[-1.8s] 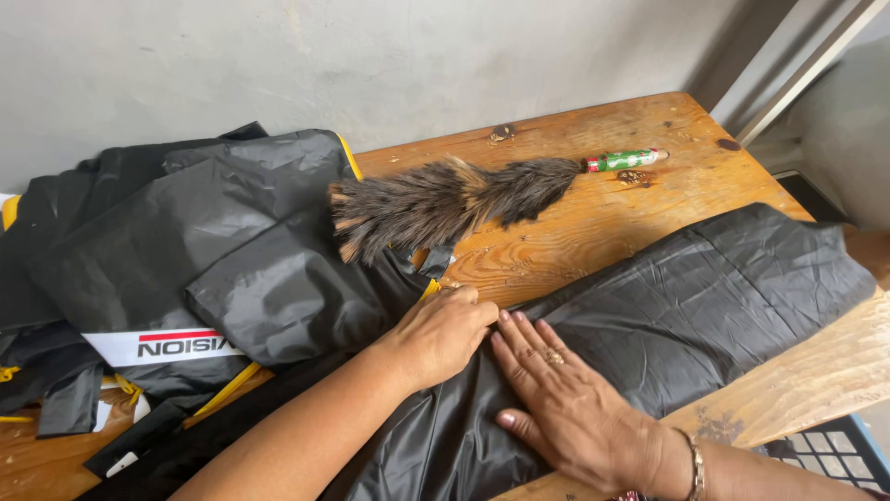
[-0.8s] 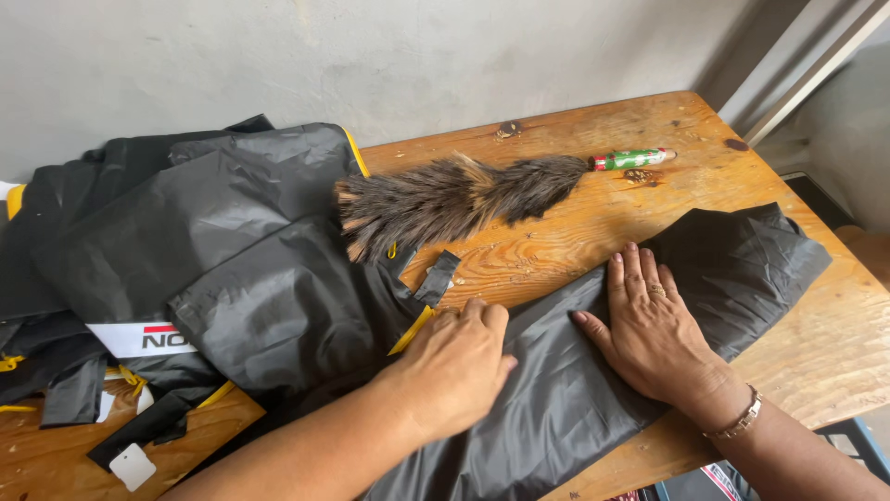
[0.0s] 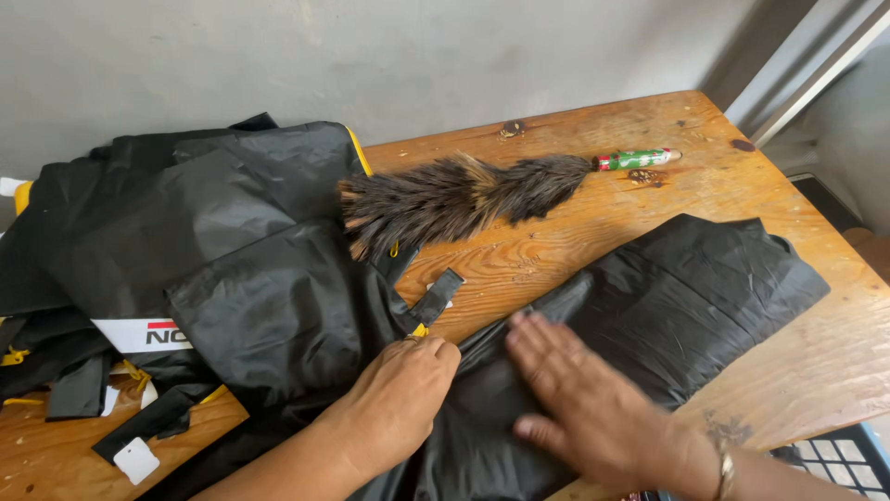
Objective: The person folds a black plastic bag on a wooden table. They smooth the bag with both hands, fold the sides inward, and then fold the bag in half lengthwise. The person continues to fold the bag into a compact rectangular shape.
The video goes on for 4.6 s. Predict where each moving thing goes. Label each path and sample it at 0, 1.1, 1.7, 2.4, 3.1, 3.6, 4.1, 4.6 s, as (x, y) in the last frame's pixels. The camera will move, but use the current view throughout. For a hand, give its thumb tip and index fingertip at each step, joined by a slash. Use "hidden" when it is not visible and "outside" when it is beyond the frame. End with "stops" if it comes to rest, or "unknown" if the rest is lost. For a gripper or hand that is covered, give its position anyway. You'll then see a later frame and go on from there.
long black plastic bag with reflective stripes: (528, 383) (526, 379) (519, 377) (524, 379) (539, 400) (563, 415) (594, 401) (587, 409)
left hand: (408, 387)/(439, 388) (422, 368)/(439, 375) (418, 366)/(438, 369) (449, 364)/(446, 363) (478, 365)/(459, 354) (502, 496)/(451, 396) (419, 479)/(383, 380) (478, 397)/(421, 342)
right hand: (515, 428)/(507, 340) (486, 489)/(471, 377) (472, 499)/(465, 385) (492, 443)/(489, 347) (502, 350)/(491, 325) (555, 316)/(583, 328) (611, 284)/(625, 299) (554, 364)/(553, 330)

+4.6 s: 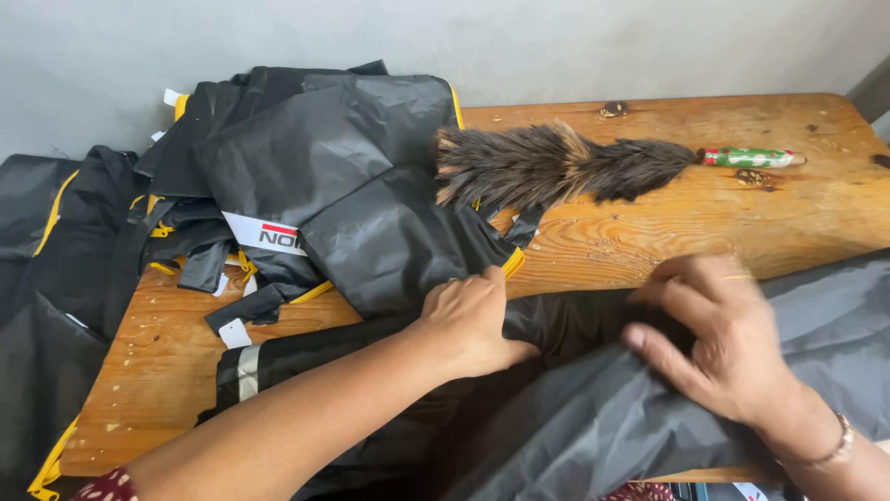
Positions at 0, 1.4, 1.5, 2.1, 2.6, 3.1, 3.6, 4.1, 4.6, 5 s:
long black plastic bag with reflective stripes: (654, 387) (668, 374) (668, 376) (641, 373) (649, 372) (642, 368) (636, 361) (632, 362) (644, 363) (652, 368)
left hand: (539, 356)/(492, 295) (408, 438)/(421, 438) (380, 397)/(402, 415) (510, 333)/(496, 290) (526, 349)/(476, 318) (530, 323)/(497, 301) (519, 297)/(503, 290) (588, 314)/(579, 267) (572, 329)/(530, 265) (619, 360)/(584, 277)
right hand: (630, 333)/(633, 303) (625, 325)/(659, 320) (609, 325)/(648, 319) (590, 296)/(638, 312) (583, 285)/(607, 307) (593, 269)/(609, 294) (586, 264)/(605, 292) (577, 277)/(604, 290) stops

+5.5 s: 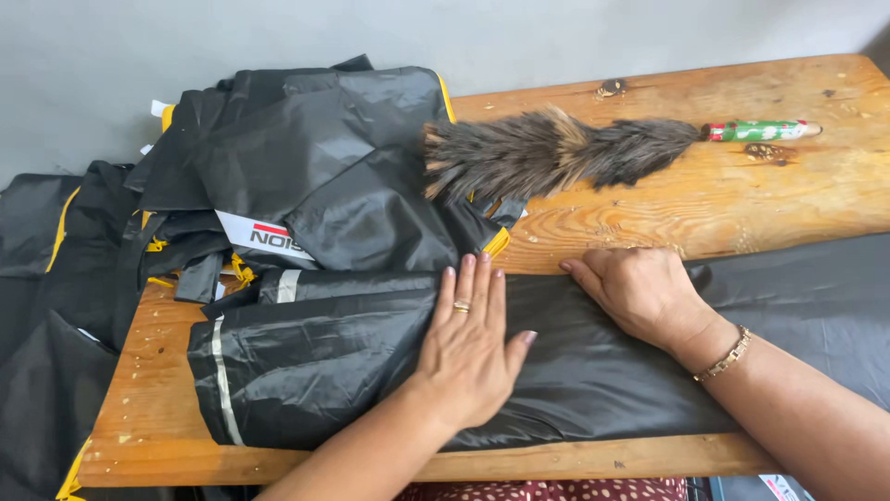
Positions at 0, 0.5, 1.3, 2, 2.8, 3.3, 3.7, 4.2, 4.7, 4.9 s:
long black plastic bag with reflective stripes: (647, 359) (639, 348) (637, 345) (634, 343) (636, 349) (696, 356) (699, 348) (704, 341) (703, 345) (710, 344)
left hand: (534, 332)/(500, 269) (502, 339)/(495, 276) (510, 334)/(500, 274) (511, 333)/(501, 273) (525, 345)/(524, 287) (494, 325)/(490, 289) (487, 307)/(492, 285) (597, 413)/(552, 315) (572, 398)/(553, 309) (580, 398)/(552, 312)
right hand: (570, 268)/(591, 275) (493, 479)/(496, 355) (527, 406)/(529, 317) (579, 381)/(588, 297) (526, 381)/(532, 306) (587, 367)/(588, 309) (566, 294)/(571, 284) (568, 282)/(574, 277) (545, 379)/(535, 303) (644, 315)/(659, 246)

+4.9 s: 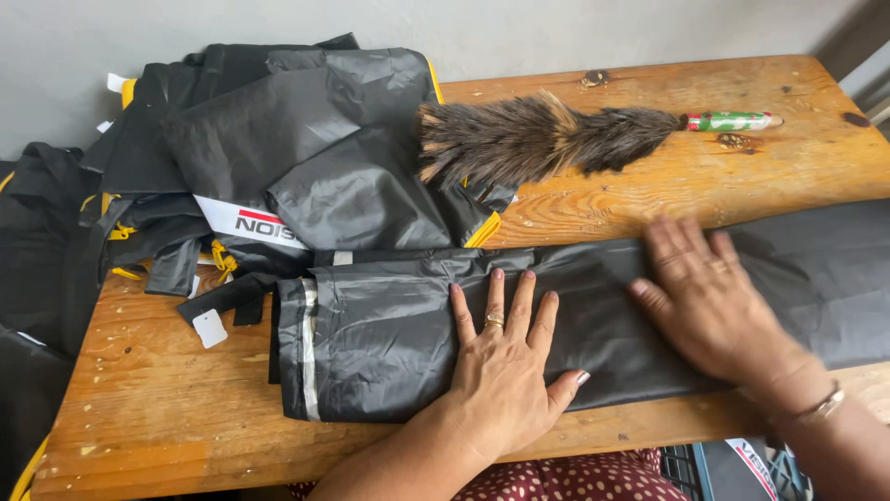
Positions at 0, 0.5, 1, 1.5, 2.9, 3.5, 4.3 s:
left hand: (583, 373)/(552, 291) (568, 373)/(526, 283) (514, 352)/(439, 290) (560, 344)/(508, 270) (573, 336)/(528, 269) (570, 338)/(525, 268) (453, 337)/(418, 280)
right hand: (636, 292)/(648, 226) (549, 358)/(547, 280) (544, 361)/(547, 282) (548, 360)/(546, 283) (676, 271)/(716, 211) (654, 269)/(690, 206) (606, 310)/(613, 242)

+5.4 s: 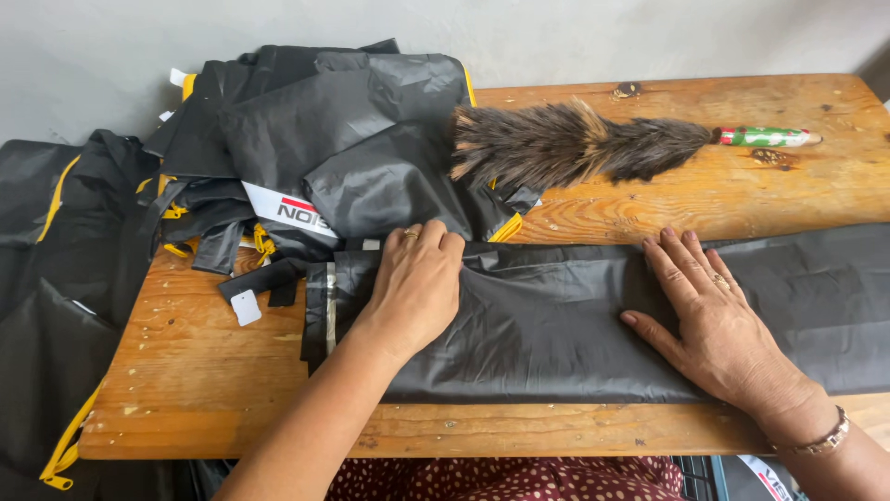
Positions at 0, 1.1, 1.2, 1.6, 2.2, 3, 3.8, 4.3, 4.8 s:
long black plastic bag with reflective stripes: (737, 317) (719, 310) (720, 309) (716, 307) (722, 313) (725, 315) (726, 318) (727, 317) (745, 316)
left hand: (452, 260)/(452, 262) (436, 263)/(450, 263) (437, 262)/(451, 263) (441, 264)/(451, 262) (463, 253)/(455, 246) (578, 389)/(502, 303) (610, 343)/(558, 259) (504, 318)/(470, 257) (475, 270)/(448, 255)
right hand: (632, 323)/(649, 245) (551, 384)/(519, 324) (560, 318)/(540, 265) (500, 367)/(487, 293) (610, 302)/(608, 239) (607, 307)/(610, 239) (600, 317)/(604, 245) (596, 316)/(604, 243) (591, 319)/(623, 236)

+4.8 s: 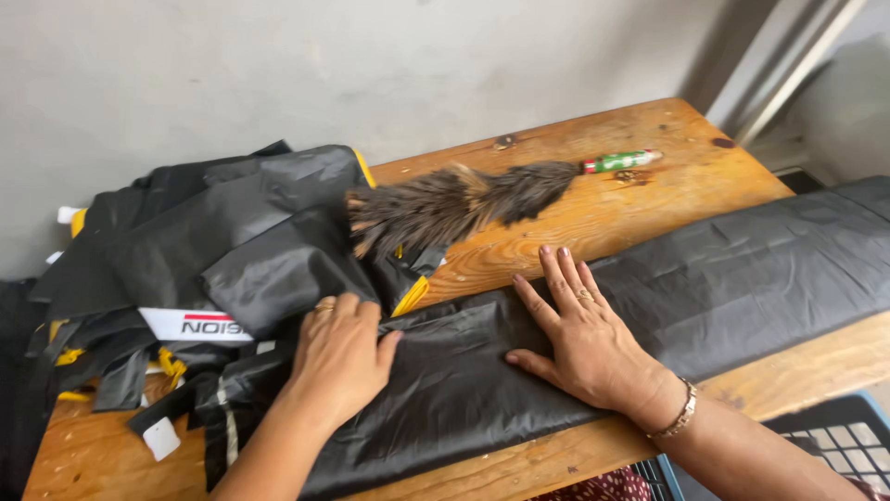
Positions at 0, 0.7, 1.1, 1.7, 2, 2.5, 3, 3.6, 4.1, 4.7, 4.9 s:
long black plastic bag with reflective stripes: (633, 327) (602, 345) (600, 349) (629, 337) (648, 327) (704, 322) (666, 332) (640, 330) (630, 332) (629, 336) (630, 341)
left hand: (398, 335)/(371, 326) (389, 323)/(370, 341) (389, 357)/(365, 347) (446, 346)/(463, 299) (486, 295)/(500, 270) (568, 328)/(509, 300) (503, 353)/(450, 284) (474, 429)/(474, 368) (464, 430)/(472, 382) (525, 453)/(486, 371) (508, 436)/(473, 351)
right hand: (509, 358)/(516, 277) (455, 468)/(429, 402) (462, 450)/(446, 403) (528, 380)/(520, 391) (529, 418)/(505, 361) (554, 460)/(537, 439) outside/(531, 492) (563, 390)/(523, 355) (573, 427)/(555, 396) (517, 493)/(491, 374) (445, 443)/(437, 344)

